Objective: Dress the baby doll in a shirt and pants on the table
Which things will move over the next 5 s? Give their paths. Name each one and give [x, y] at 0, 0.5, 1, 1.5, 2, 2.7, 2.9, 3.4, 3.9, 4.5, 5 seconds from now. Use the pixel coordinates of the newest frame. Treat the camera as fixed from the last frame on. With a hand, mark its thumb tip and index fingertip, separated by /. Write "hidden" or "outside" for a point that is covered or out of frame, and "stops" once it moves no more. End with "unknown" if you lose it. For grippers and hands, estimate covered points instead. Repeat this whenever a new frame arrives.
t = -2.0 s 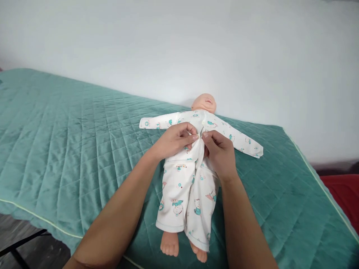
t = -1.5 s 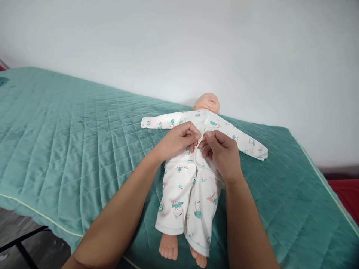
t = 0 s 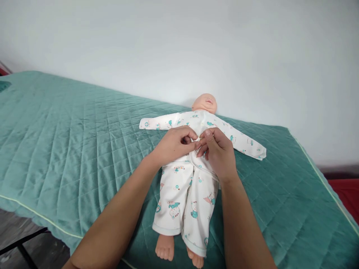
white baby shirt with teal print: [200, 129] [200, 129] [199, 128] [199, 128] [200, 130] [199, 134] [199, 133] [201, 133] [196, 133] [199, 131] [198, 140]
left hand: [200, 143]/[196, 145] [195, 141]/[197, 145] [195, 141]/[198, 139] [194, 139]/[194, 134] [192, 144]/[192, 140] [159, 131]/[164, 117] [146, 130]/[147, 118] [139, 127]/[146, 121] [143, 124]/[145, 119] [136, 121]/[137, 117] [142, 160]/[144, 157]
right hand: [206, 129]/[201, 138] [205, 130]/[200, 138] [203, 132]/[200, 136] [199, 134]/[197, 134] [212, 130]/[209, 130] [218, 132]/[216, 124] [225, 146]/[227, 133] [250, 154]/[260, 146] [201, 143]/[195, 128] [180, 166]/[178, 163] [181, 191]/[176, 177]

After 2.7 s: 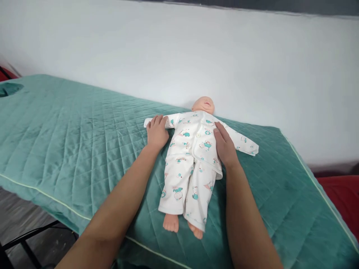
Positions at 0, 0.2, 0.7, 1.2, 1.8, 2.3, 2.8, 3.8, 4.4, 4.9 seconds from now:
white baby pants with teal print: [188, 187] [188, 187] [188, 187] [188, 187] [188, 187] [188, 187] [187, 179] [185, 186] stops
left hand: [162, 130]/[167, 117] [150, 129]/[152, 118] [144, 126]/[150, 121] [147, 123]/[149, 119] [141, 120]/[142, 117] [148, 154]/[149, 152] [163, 204]/[162, 205] [169, 228]/[173, 223] [179, 222]/[182, 223] [180, 217]/[187, 212]
right hand: [215, 130]/[214, 124] [221, 143]/[224, 132] [244, 151]/[253, 144] [200, 138]/[195, 126] [182, 158]/[180, 156] [183, 178]/[179, 166] [181, 214]/[177, 209] [197, 225]/[197, 221] [205, 236]/[202, 234] [201, 237]/[196, 226]

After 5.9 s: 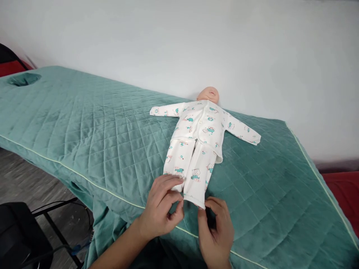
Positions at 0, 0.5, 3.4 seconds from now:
right hand: [204, 205]/[202, 204] [206, 208]/[200, 207] [204, 216]/[198, 225]

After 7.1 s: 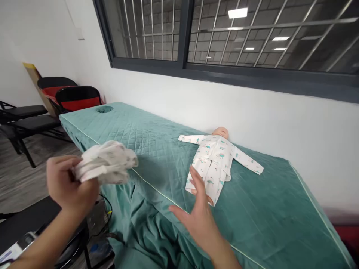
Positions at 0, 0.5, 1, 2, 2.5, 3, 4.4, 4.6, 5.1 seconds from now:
cream baby garment with pale print: hidden [194, 192] [294, 224] [288, 219] stops
right hand: [175, 203]/[192, 171] [206, 178]/[192, 174] [272, 201]/[285, 196] [219, 142]/[220, 139] [219, 139]/[218, 138] [222, 140]/[220, 138] stops

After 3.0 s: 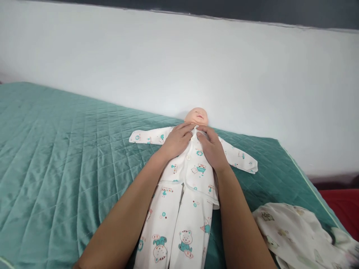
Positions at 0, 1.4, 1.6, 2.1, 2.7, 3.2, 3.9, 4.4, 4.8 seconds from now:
left hand: [190, 132]/[198, 126] [190, 133]/[197, 127] [190, 133]/[199, 128] [192, 131]/[196, 134] [193, 143]/[197, 142] [196, 141]/[199, 142] [195, 141]/[194, 141] [195, 147]/[195, 152] [187, 162]/[190, 160]
right hand: [199, 133]/[196, 128] [200, 134]/[195, 128] [202, 134]/[196, 129] [201, 135]/[198, 129] [197, 151]/[199, 142] [197, 151]/[195, 141] [198, 151]/[197, 142] [203, 151]/[201, 152] [193, 158]/[192, 160]

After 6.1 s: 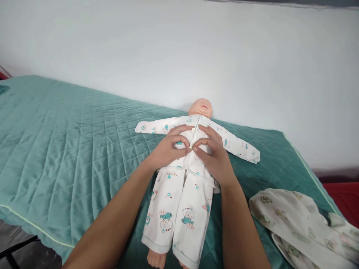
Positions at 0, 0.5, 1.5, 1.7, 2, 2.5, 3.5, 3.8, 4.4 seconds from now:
white baby shirt with teal print: [192, 141] [193, 141] [193, 140] [193, 140] [212, 137] [214, 134] [196, 137] stops
left hand: [191, 149]/[189, 151] [189, 149]/[189, 151] [192, 148]/[191, 144] [193, 148]/[190, 146] [181, 132]/[177, 135] [169, 132]/[168, 129] [168, 124]/[174, 119] [164, 123]/[170, 119] [169, 129]/[171, 118]
right hand: [194, 147]/[194, 147] [193, 147]/[193, 148] [191, 147]/[190, 149] [191, 147]/[193, 148] [231, 135]/[226, 138] [229, 144]/[231, 139] [235, 133]/[233, 132] [236, 134]/[235, 128] [225, 140]/[223, 129]

